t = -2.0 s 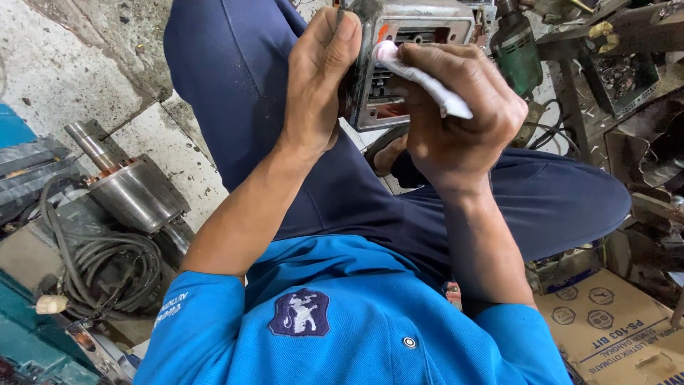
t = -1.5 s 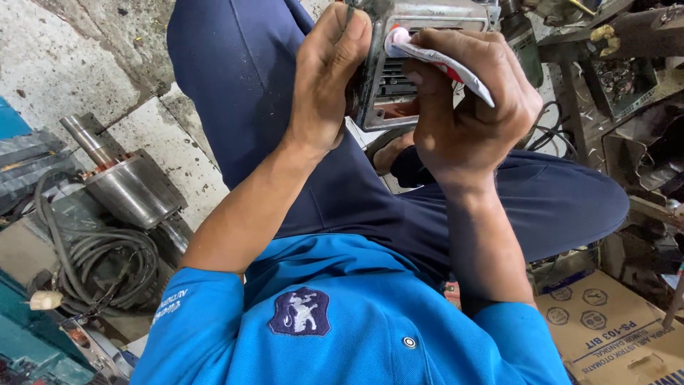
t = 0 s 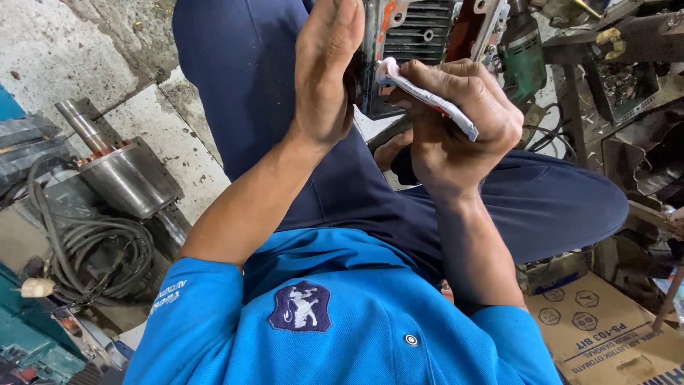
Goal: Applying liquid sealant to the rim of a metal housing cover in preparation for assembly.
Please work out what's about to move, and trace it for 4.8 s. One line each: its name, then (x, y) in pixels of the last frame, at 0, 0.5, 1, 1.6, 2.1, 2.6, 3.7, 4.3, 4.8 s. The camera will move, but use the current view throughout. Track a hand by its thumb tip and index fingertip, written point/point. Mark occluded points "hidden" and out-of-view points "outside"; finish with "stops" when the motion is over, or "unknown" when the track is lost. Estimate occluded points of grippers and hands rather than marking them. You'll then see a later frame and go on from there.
square metal housing cover: (425, 45) (424, 41) (408, 45) (404, 45) stops
white and red sealant tube: (431, 96) (432, 105) (421, 116) (422, 121) (415, 133) (435, 119) (458, 103) (472, 95) (478, 89)
left hand: (352, 16)/outside (348, 17)/outside (334, 25)/(360, 17) (326, 24)/(340, 8) unknown
right hand: (407, 98)/(412, 69) (414, 119)/(411, 80) (399, 112)/(401, 90) (403, 119)/(406, 99) (396, 114)/(405, 101) (426, 97)/(425, 90) (430, 85)/(440, 68) (450, 72)/(459, 62) (458, 61)/(469, 55)

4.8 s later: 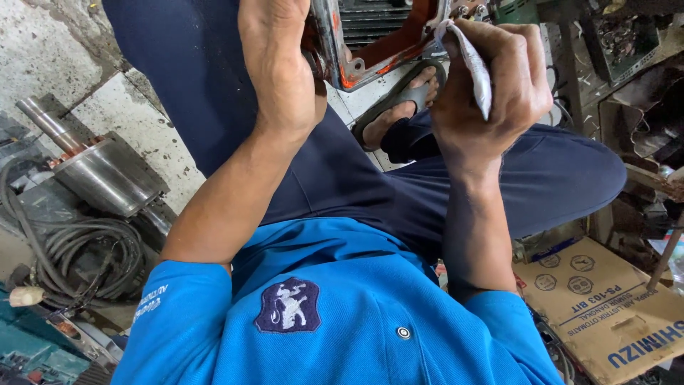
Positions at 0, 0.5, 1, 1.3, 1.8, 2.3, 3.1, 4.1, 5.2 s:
square metal housing cover: (378, 19) (381, 22) (385, 23) (389, 27) (390, 29) (387, 24) (384, 24) (378, 23) (396, 33)
white and red sealant tube: (470, 64) (471, 54) (483, 39) (494, 28) (503, 19) (519, 45) (500, 28) (468, 62) (415, 48)
left hand: outside outside outside outside outside/(340, 2) outside outside outside (326, 2)/(336, 31)
right hand: (446, 32)/(459, 26) (456, 14)/(466, 7) outside outside outside (484, 5)/(509, 2) (452, 5)/outside (456, 30)/(463, 16) (369, 16)/outside

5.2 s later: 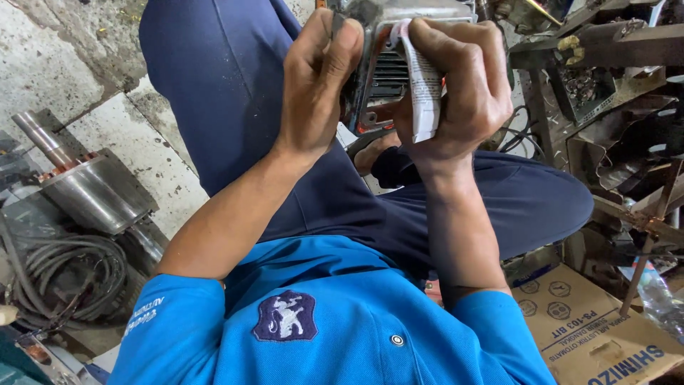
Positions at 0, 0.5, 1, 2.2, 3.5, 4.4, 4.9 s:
white and red sealant tube: (420, 79) (442, 72) (455, 69) (545, 50) (506, 67) (505, 79) (488, 76)
right hand: (383, 51)/(413, 29) (423, 32)/(435, 23) (431, 35)/(452, 20) (515, 31)/(524, 15) (519, 81)/(507, 56) (512, 95)/(516, 80) (487, 78)/(485, 86)

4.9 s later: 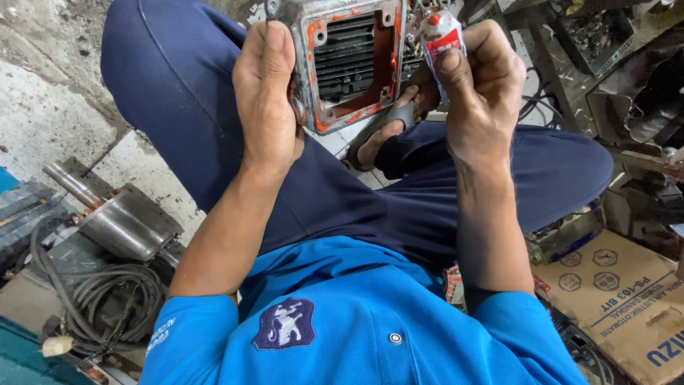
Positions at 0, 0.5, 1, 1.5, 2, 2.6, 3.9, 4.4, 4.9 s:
square metal housing cover: (346, 60) (351, 65) (351, 66) (348, 66) (347, 64) (331, 50) (296, 14) (293, 7) (316, 36)
white and red sealant tube: (444, 49) (432, 36) (384, 41) (393, 26) (395, 25) (519, 47) (359, 11) (365, 5) hidden
left hand: (275, 38)/(290, 61) (277, 35)/(294, 58) (287, 41)/(300, 60) (289, 42)/(299, 61) (291, 41)/(300, 59) (240, 31)/(286, 33) (197, 14)/(250, 22) (196, 9)/(245, 18) (212, 25)/(267, 22)
right hand: (440, 52)/(445, 60) (421, 55)/(422, 31) (381, 41)/(391, 28) (399, 25)/(407, 11) (410, 23)/(410, 10) (540, 16)/outside (363, 11)/outside (369, 12)/outside (429, 28)/outside

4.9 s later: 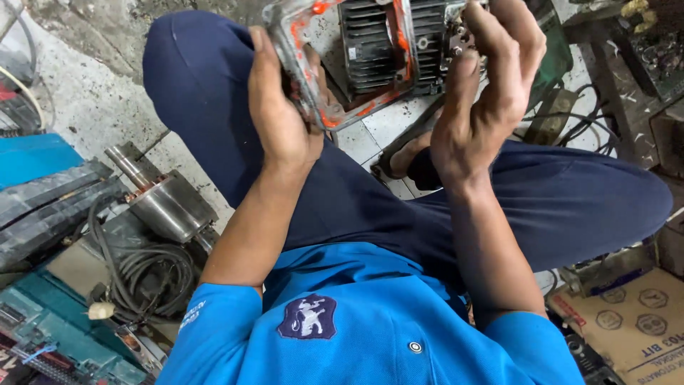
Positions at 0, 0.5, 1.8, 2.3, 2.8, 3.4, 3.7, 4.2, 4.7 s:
square metal housing cover: (347, 53) (359, 61) stops
left hand: (250, 44)/(302, 40) (275, 55)/(307, 72) (276, 56)/(301, 78) (275, 54)/(305, 75) (269, 52)/(309, 52) (273, 55)/(308, 67) (273, 51)/(306, 23) (269, 49)/(310, 27) (270, 48)/(310, 29)
right hand: (459, 51)/(463, 6) (351, 97)/(362, 4) (326, 120)/(319, 57) (327, 110)/(314, 63) (330, 148)/(326, 99) (347, 114)/(320, 76) (346, 126)/(325, 100) (351, 144)/(341, 123) (354, 112)/(353, 109)

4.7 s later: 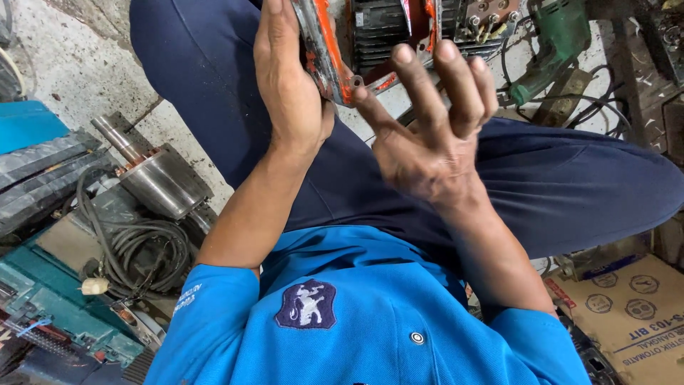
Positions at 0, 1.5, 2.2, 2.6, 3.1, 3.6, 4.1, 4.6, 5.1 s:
square metal housing cover: (370, 30) (370, 33) (369, 33) (366, 31) (362, 30) (366, 12) (364, 19) (371, 28) (368, 25)
left hand: (275, 8)/outside (276, 9)/(333, 31) (276, 7)/outside (273, 7)/outside (269, 6)/(322, 4) outside/(326, 19) outside/(324, 20) (282, 6)/outside outside/(329, 13)
right hand: (363, 88)/(363, 83) (456, 60)/outside (446, 46)/(432, 12) (428, 43)/(422, 17) (429, 67)/(423, 42) (438, 72)/(423, 42) (438, 116)/(421, 72) (453, 33)/outside (447, 31)/outside

